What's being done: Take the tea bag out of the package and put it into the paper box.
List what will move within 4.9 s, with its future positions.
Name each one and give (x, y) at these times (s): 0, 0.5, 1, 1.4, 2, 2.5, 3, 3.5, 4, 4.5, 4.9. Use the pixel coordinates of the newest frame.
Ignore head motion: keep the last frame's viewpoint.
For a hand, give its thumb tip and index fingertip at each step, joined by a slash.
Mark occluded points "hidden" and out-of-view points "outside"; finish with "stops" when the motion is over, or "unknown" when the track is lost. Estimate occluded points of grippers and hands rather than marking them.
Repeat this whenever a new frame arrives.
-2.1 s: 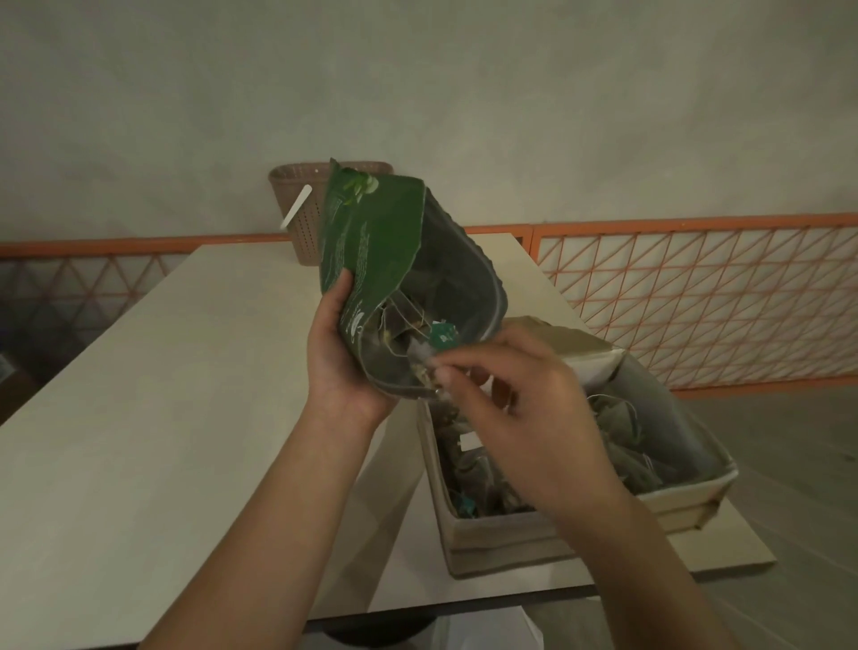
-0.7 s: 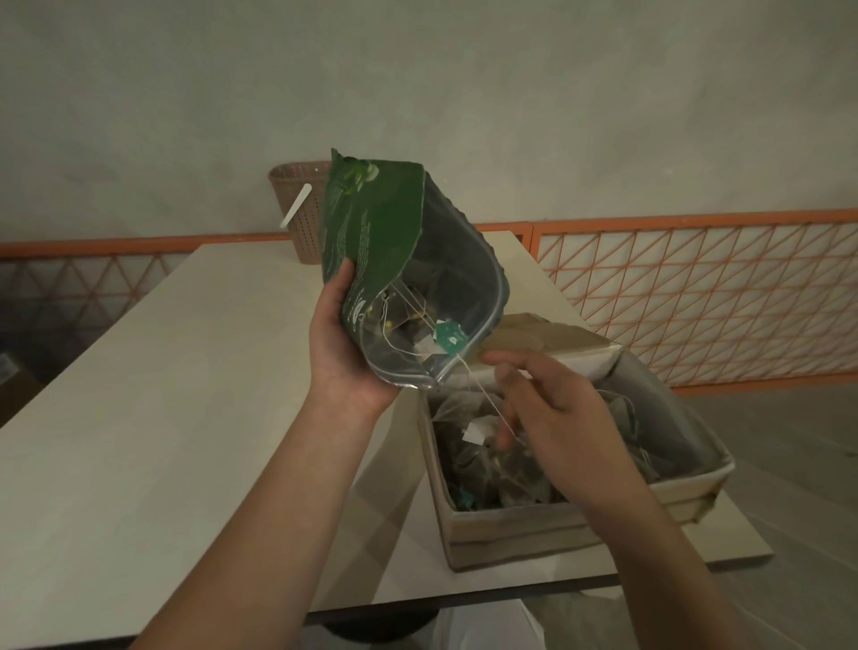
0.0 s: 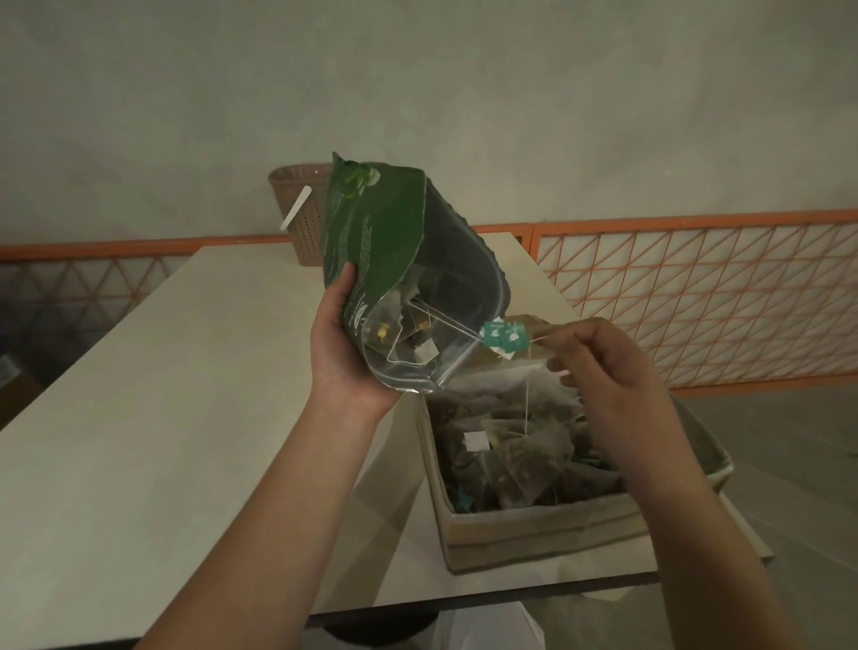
pyramid mesh tea bag: (526, 462) (525, 462) (524, 471) (510, 456) (516, 452) (522, 453) (519, 445) (519, 445) (519, 445) hidden hidden
pyramid mesh tea bag: (390, 328) (390, 328) (390, 328) (390, 328) (390, 328) (431, 351) (431, 349) (431, 349) (431, 349) (429, 348) (496, 446)
right hand: (556, 335)/(542, 347) (538, 331)/(534, 349) (498, 338)/(486, 355) (479, 395)/(468, 381) (516, 346)/(506, 353) (562, 333)/(532, 343) (533, 356)/(524, 347) (532, 341)/(526, 344) (543, 357)/(534, 348) (450, 370)/(451, 359) (542, 388)/(538, 389)

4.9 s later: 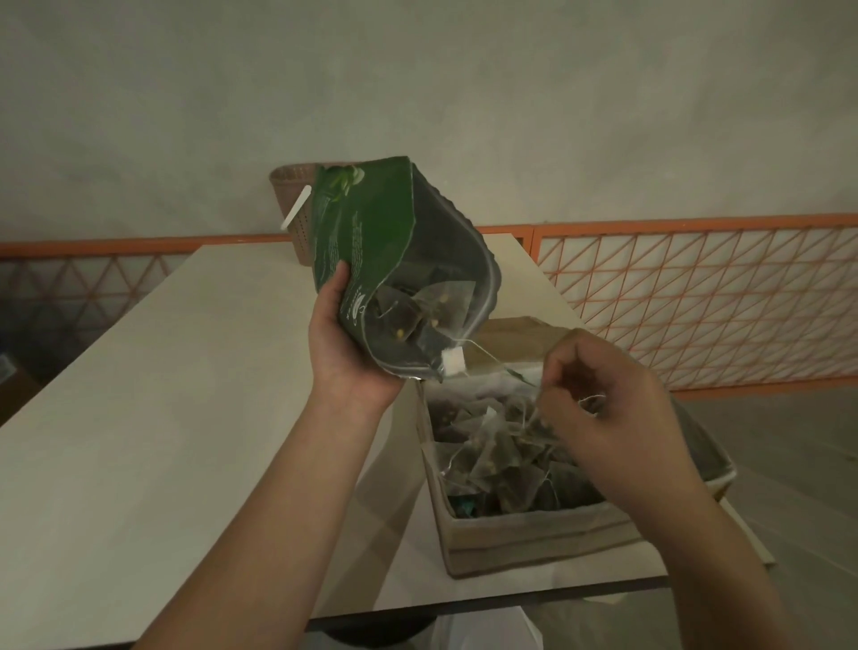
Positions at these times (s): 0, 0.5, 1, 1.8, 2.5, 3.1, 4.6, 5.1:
green tea pouch: (398, 261) (394, 253) (390, 253) (394, 261) (397, 266) (406, 264) (429, 264) (413, 252)
pyramid mesh tea bag: (445, 308) (445, 308) (440, 304) (545, 337) (576, 383) hidden hidden hidden
pyramid mesh tea bag: (397, 319) (397, 319) (397, 319) (397, 319) (397, 319) (397, 319) (449, 341) (562, 382)
left hand: (363, 268)/(401, 256) (355, 259)/(399, 246) (358, 263)/(400, 253) (359, 266)/(398, 255) (362, 269)/(400, 257) (367, 268)/(405, 257) (393, 268)/(442, 258) (367, 253)/(411, 233)
right hand: (545, 392)/(541, 394) (549, 374)/(551, 372) (550, 366)/(560, 366) (605, 222)/(600, 215) (592, 331)/(590, 324) (493, 410)/(495, 412) (458, 329)/(457, 328) (580, 373)/(584, 369)

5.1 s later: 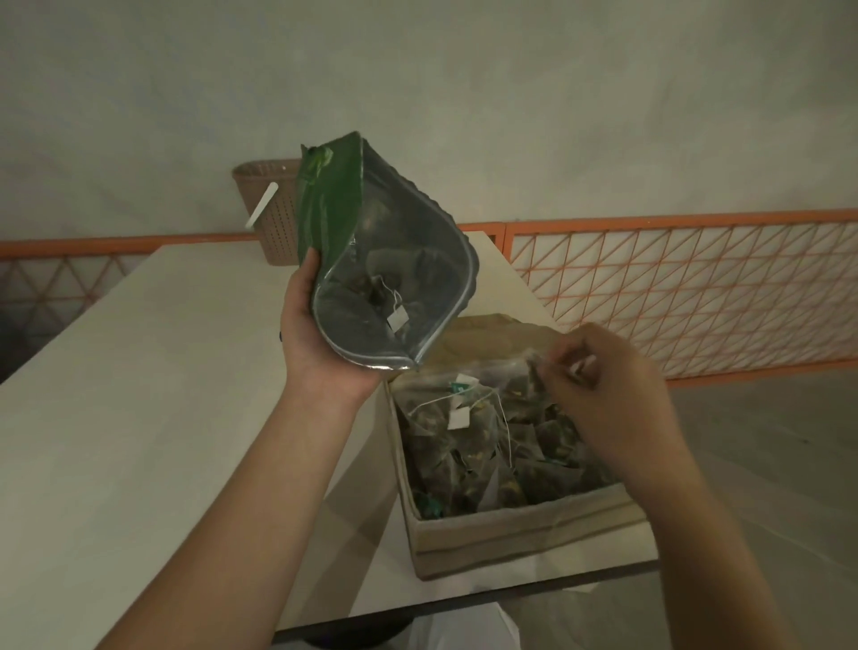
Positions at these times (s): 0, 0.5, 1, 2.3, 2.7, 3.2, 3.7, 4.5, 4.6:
green tea pouch: (375, 251) (385, 254) (381, 248) (374, 262) (382, 270) (392, 247) (398, 251) (387, 254) (390, 255)
pyramid mesh tea bag: hidden hidden hidden (379, 301) (379, 301) (379, 301) (379, 301) (538, 342) (551, 353)
left hand: (328, 251)/(374, 231) (339, 254)/(396, 245) (338, 256)/(387, 249) (336, 257)/(376, 252) (347, 265)/(393, 263) (358, 252)/(416, 251) (362, 265)/(405, 259) (351, 271)/(389, 252) (357, 272)/(394, 253)
right hand: (544, 369)/(548, 365) (426, 304)/(425, 292) (417, 296)/(418, 300) (474, 339)/(475, 337) (460, 340)/(449, 306) (462, 314)/(457, 259) (455, 328)/(452, 286) (539, 343)/(555, 341) (544, 360)/(558, 341)

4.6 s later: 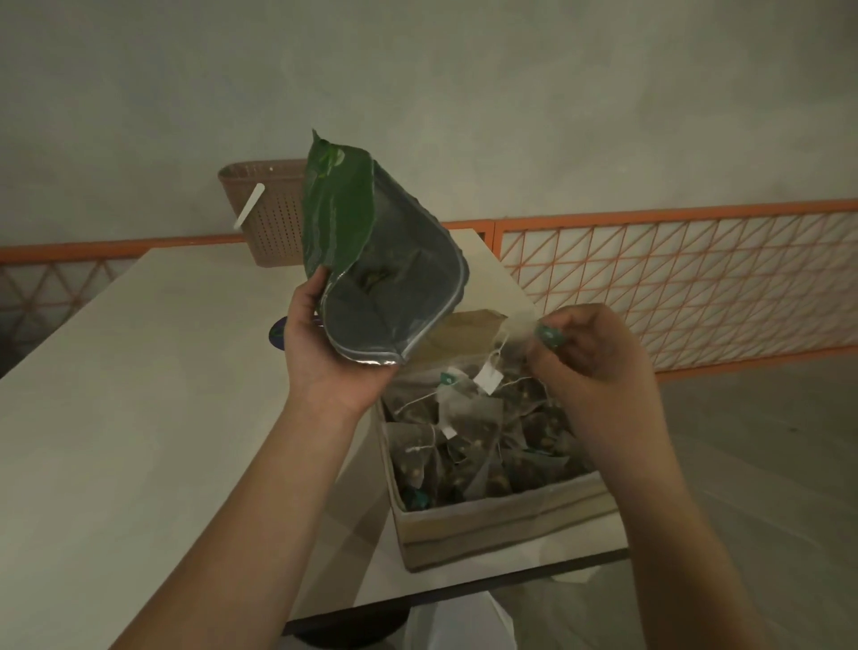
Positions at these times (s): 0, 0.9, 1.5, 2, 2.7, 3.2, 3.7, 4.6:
green tea pouch: (374, 252) (372, 249) (372, 229) (369, 234) (371, 244) (371, 261) (369, 273) (344, 283)
pyramid mesh tea bag: (378, 277) (378, 277) hidden hidden (475, 353) (528, 372) hidden hidden
left hand: (341, 269)/(378, 250) (333, 262)/(379, 244) (338, 253)/(389, 250) (331, 249)/(388, 243) (332, 262)/(370, 252) (333, 282)/(372, 267) (328, 293)/(369, 278) (305, 304)/(343, 287)
right hand: (525, 352)/(539, 333) (458, 438)/(461, 429) (378, 262)/(351, 257) (355, 277)/(341, 268) (476, 349)/(459, 313) (544, 358)/(536, 348) (462, 447)/(456, 397) (476, 463)/(486, 481)

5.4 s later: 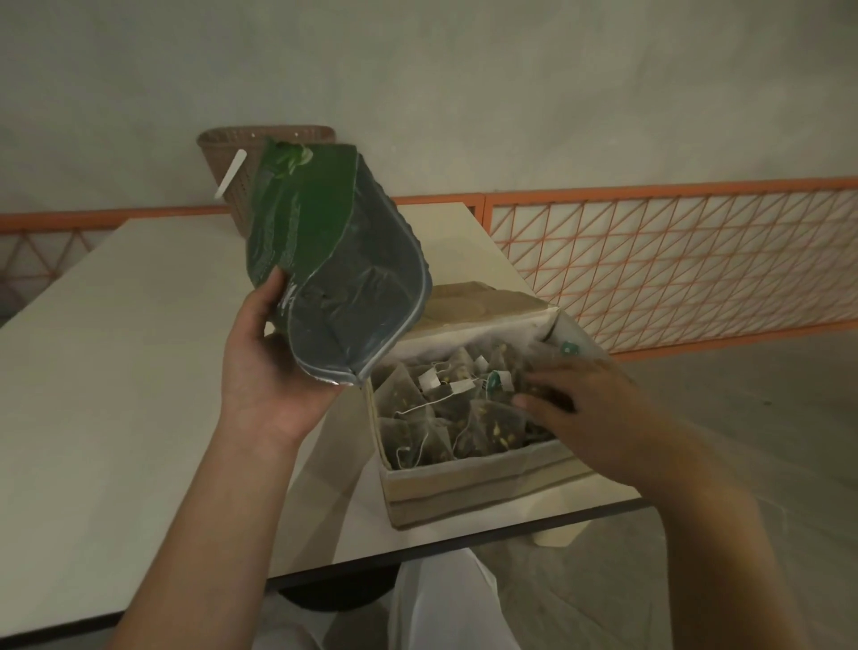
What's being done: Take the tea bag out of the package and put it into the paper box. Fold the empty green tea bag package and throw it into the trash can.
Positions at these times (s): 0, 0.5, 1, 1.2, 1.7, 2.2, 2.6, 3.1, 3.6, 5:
green tea pouch: (335, 255) (325, 264) (232, 282) (190, 246) (216, 278) (144, 314) (145, 285) (111, 296) (140, 315) (89, 357)
left hand: (291, 276)/(332, 260) (285, 271)/(322, 263) (176, 262)/(237, 273) (128, 289)/(171, 276) (74, 206)/(103, 219) (20, 235)/(53, 240) outside/(44, 294) outside outside/(30, 390) outside
right hand: (512, 397)/(512, 397) (410, 220)/(411, 123) (286, 216)/(245, 146) (273, 176)/(267, 171) (308, 156)/(307, 168) (236, 311)/(234, 324) (271, 315)/(254, 324) (256, 351)/(238, 387) (238, 305)/(238, 307) (238, 294)/(178, 311)

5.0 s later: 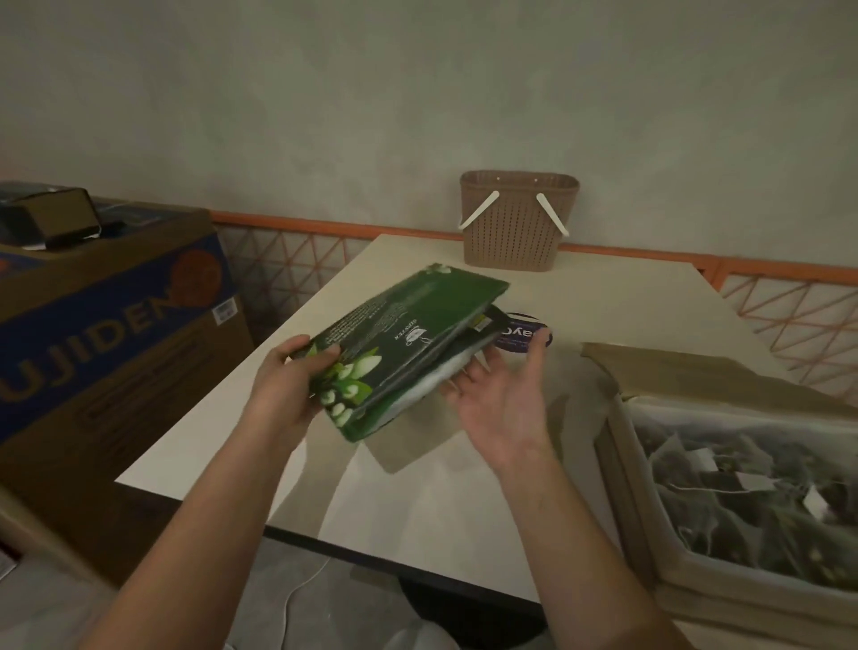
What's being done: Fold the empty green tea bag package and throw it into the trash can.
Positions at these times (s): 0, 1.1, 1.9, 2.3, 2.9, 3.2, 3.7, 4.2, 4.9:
green tea pouch: (402, 346) (444, 369) (425, 354) (425, 366) (446, 318) (444, 263) (496, 153) (508, 132) (718, 169)
left hand: (340, 354)/(318, 338) (415, 381)/(422, 375) (388, 364)/(400, 350) (363, 323)/(421, 360) (423, 348)/(398, 320) (453, 309)/(443, 279) (472, 83)/(482, 138) (487, 83)/(484, 118) (665, 164)/(654, 165)
right hand: (530, 324)/(465, 325) (465, 357)/(484, 333) (477, 362)/(461, 350) (482, 364)/(470, 341) (471, 305)/(455, 308) (484, 238)/(478, 260) (535, 109)/(532, 136) (574, 81)/(553, 150) (826, 125)/(797, 152)

